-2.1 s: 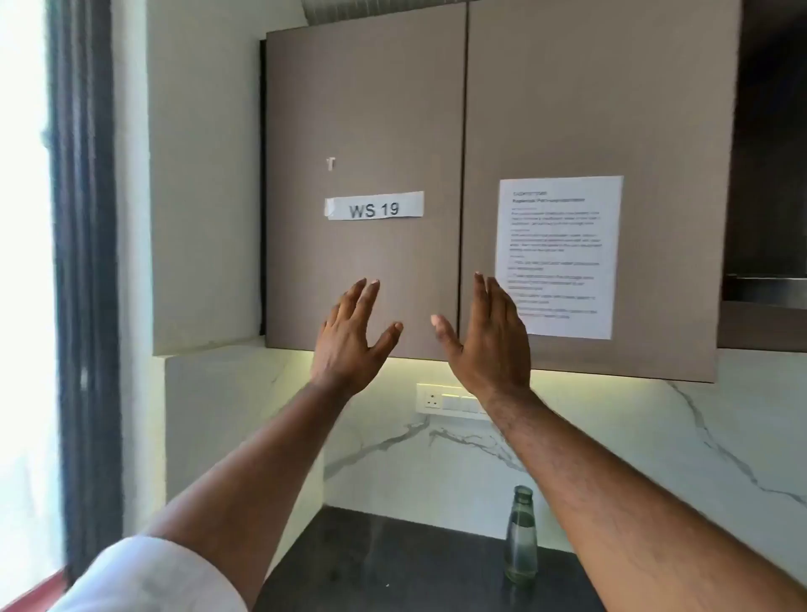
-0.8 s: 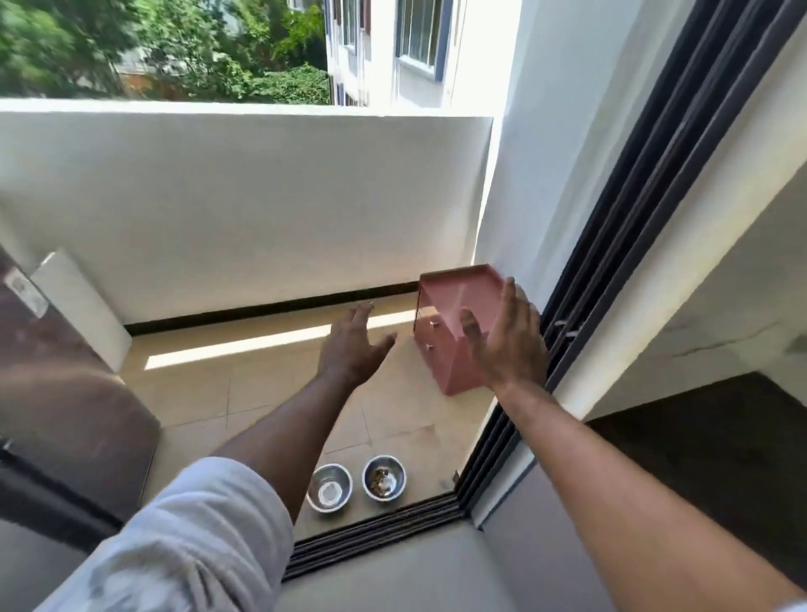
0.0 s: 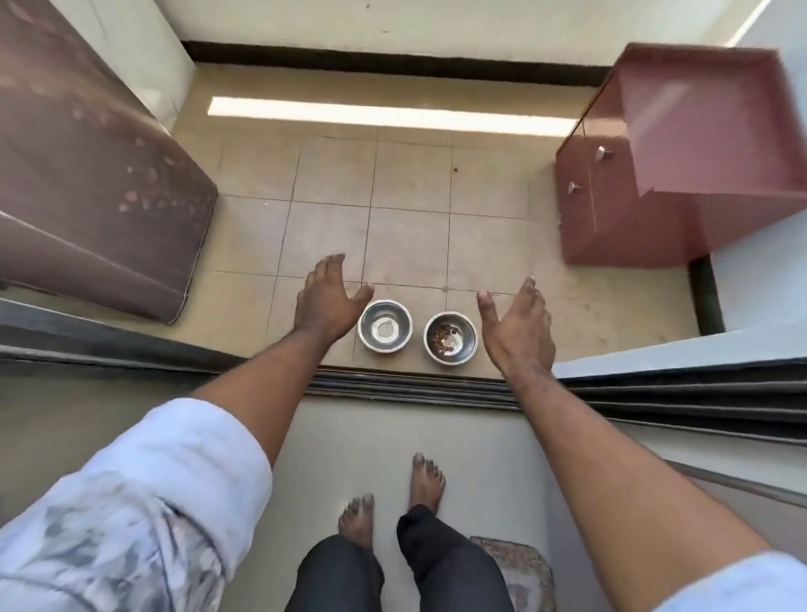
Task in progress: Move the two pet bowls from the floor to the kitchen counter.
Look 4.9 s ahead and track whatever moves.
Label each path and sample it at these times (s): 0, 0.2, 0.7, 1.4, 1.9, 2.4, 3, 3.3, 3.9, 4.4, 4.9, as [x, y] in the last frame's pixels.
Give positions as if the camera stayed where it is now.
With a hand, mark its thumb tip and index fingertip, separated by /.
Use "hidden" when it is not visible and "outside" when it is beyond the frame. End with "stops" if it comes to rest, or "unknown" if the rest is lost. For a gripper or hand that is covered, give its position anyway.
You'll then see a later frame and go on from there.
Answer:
steel water bowl: [385, 326] [385, 326] [385, 330] [389, 328] [392, 305] [423, 232] outside hidden hidden hidden hidden
steel bowl with kibble: [450, 338] [450, 338] [448, 340] [452, 337] [476, 316] [604, 280] outside hidden hidden hidden hidden
left hand: [369, 285]/[338, 256] [375, 299]/[350, 276] [370, 324]/[351, 313] [369, 336]/[367, 329] [372, 315]/[365, 307] [368, 250]/[362, 229] [558, 529]/[532, 433] unknown
right hand: [487, 290]/[537, 278] [467, 311]/[507, 307] [446, 354]/[460, 361] [453, 361]/[458, 356] [481, 344]/[493, 337] [606, 346]/[620, 324] outside unknown

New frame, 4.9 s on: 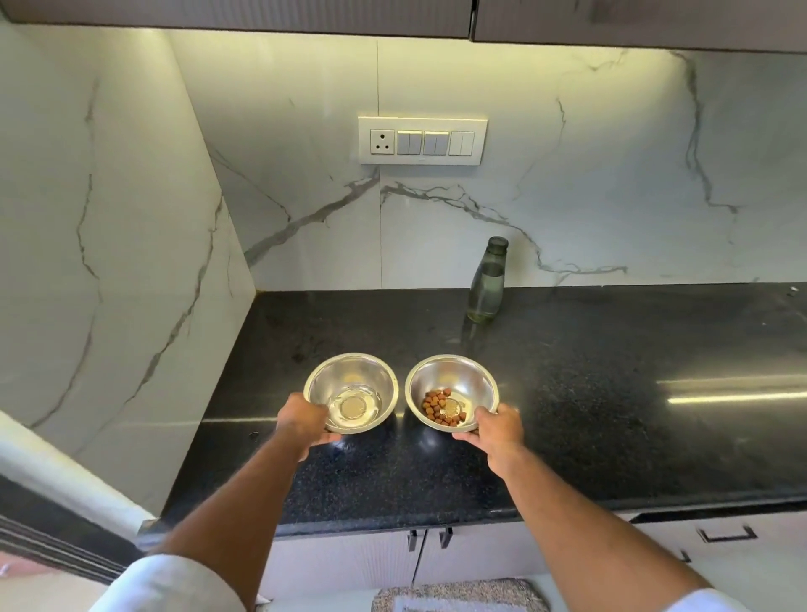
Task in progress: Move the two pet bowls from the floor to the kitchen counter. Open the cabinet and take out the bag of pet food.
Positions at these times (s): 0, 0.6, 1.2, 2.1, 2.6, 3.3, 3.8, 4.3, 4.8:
steel water bowl: [351, 392] [345, 368] stops
brown cabinet door labeled WS 19: [240, 16] [240, 16] [240, 16] outside hidden hidden hidden hidden hidden
left hand: [322, 411]/[313, 404] [311, 359]/[288, 350] [334, 117]/[315, 114] [358, 21]/[346, 36] [297, 61]/outside outside outside/[103, 178] outside outside
right hand: [473, 417]/[477, 407] [473, 376]/[502, 369] [409, 99]/[441, 16] outside outside unknown

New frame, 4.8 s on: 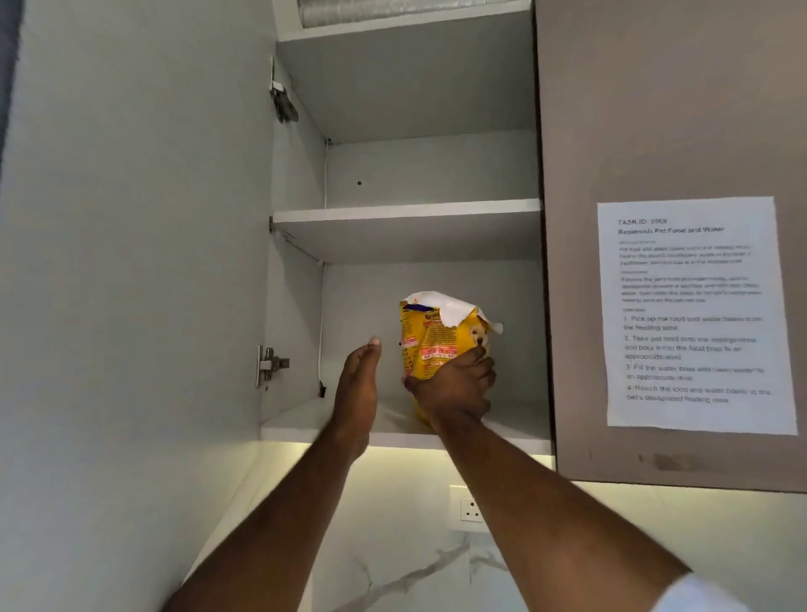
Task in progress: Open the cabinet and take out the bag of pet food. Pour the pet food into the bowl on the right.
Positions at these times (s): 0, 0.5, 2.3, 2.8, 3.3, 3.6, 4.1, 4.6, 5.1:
brown cabinet door labeled WS 19: [139, 252] [139, 252] [139, 252] [139, 252] [139, 252] [139, 252] [139, 252] [195, 225] [243, 197]
yellow pet food bag: [444, 353] [448, 357] outside outside outside outside stops
right hand: [402, 378]/[482, 348] [428, 384]/[490, 349] outside unknown

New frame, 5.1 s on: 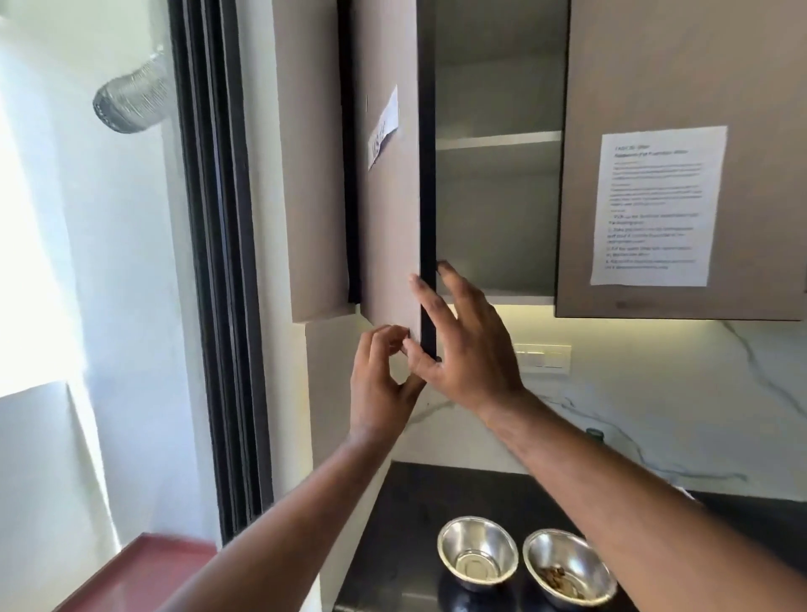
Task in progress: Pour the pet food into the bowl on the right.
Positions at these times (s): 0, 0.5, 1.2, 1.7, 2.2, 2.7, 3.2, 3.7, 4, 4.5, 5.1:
brown cabinet door labeled WS 19: [391, 151] [483, 169] [487, 199] [563, 338] stops
yellow pet food bag: [685, 493] [685, 493] [685, 493] [685, 493] [685, 493] [663, 517] [670, 510] [674, 502] [677, 523] [666, 525] [656, 523]
left hand: [423, 365]/[406, 337] [530, 337]/[509, 310] [532, 330]/[516, 300] [548, 346]/[532, 320] [595, 492]/[586, 460] [632, 556]/[633, 510] [638, 553]/[633, 519] [670, 537]/[638, 532] [686, 591]/[668, 558] [693, 576]/[677, 573] [680, 565]/[668, 560]
right hand: [410, 336]/[421, 274] [543, 312]/[551, 272] [546, 298]/[553, 268] [550, 320]/[560, 289] [621, 446]/[651, 429] [654, 573]/[714, 553] [668, 543]/[686, 516] [695, 556]/[678, 500] [695, 557]/[659, 506] [668, 550]/[630, 516] [653, 545]/[623, 514]

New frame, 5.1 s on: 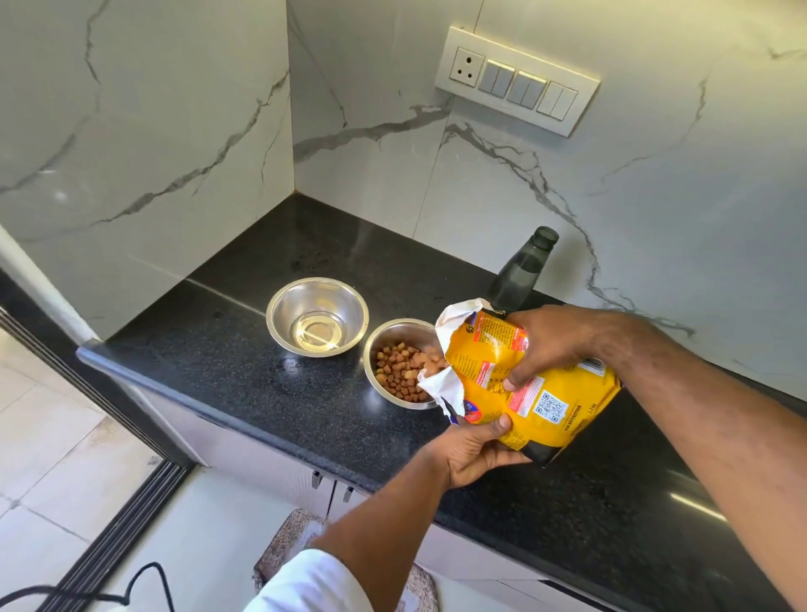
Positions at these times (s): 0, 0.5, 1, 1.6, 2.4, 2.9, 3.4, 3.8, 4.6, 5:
yellow pet food bag: [520, 381] [518, 381] [517, 377] [507, 380] [499, 378] [495, 376] [518, 394] [546, 412] [590, 397] [589, 395]
left hand: [523, 421]/[523, 401] [515, 417]/[516, 399] [516, 418]/[520, 399] [522, 422]/[523, 402] [519, 417]/[520, 399] [514, 418]/[520, 400] [518, 438]/[515, 415] [524, 458]/[523, 422] [547, 410]/[549, 355] [539, 413]/[542, 355]
right hand: [502, 395]/[501, 343] [501, 391]/[498, 341] [500, 390]/[500, 339] [495, 385]/[496, 338] [492, 381]/[495, 332] [487, 379]/[492, 332] [505, 405]/[507, 350] [550, 442]/[553, 380] [574, 443]/[604, 410] [574, 430]/[609, 398]

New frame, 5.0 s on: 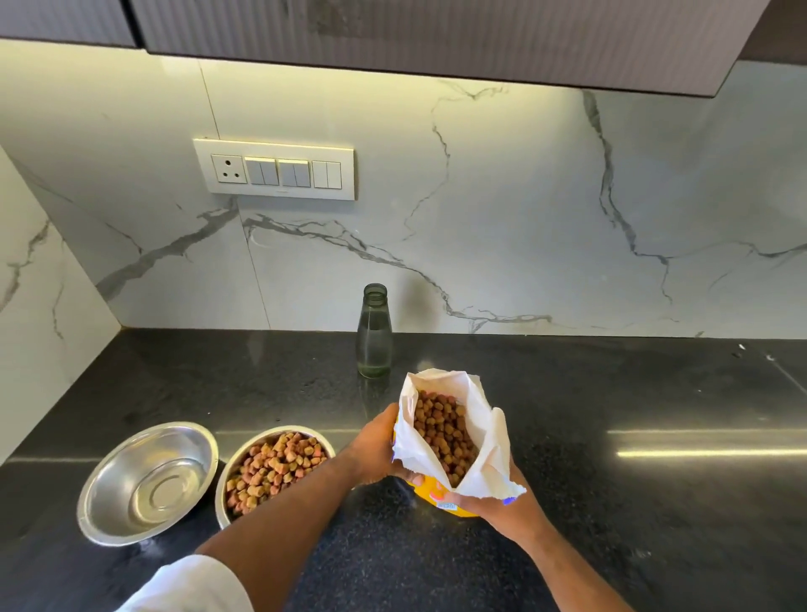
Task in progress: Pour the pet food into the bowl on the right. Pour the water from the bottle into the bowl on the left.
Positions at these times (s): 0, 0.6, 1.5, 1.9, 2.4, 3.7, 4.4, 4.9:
yellow pet food bag: [454, 442] [435, 414] stops
green water bottle: [373, 332] [373, 332] [373, 323] [360, 332] [259, 368] [233, 407] [231, 402] [228, 396]
left hand: [423, 477]/[412, 410] [329, 400]/[310, 360] [288, 352]/[273, 332] [253, 351]/[243, 336] [115, 430]/[103, 420] [99, 534]/[82, 488] stops
right hand: [442, 495]/[472, 436] [368, 401]/[409, 346] [342, 335]/[395, 323] [335, 343]/[372, 330] [236, 400]/[266, 345] [248, 432]/[206, 387] [251, 421]/[207, 385] [251, 415]/[202, 379]

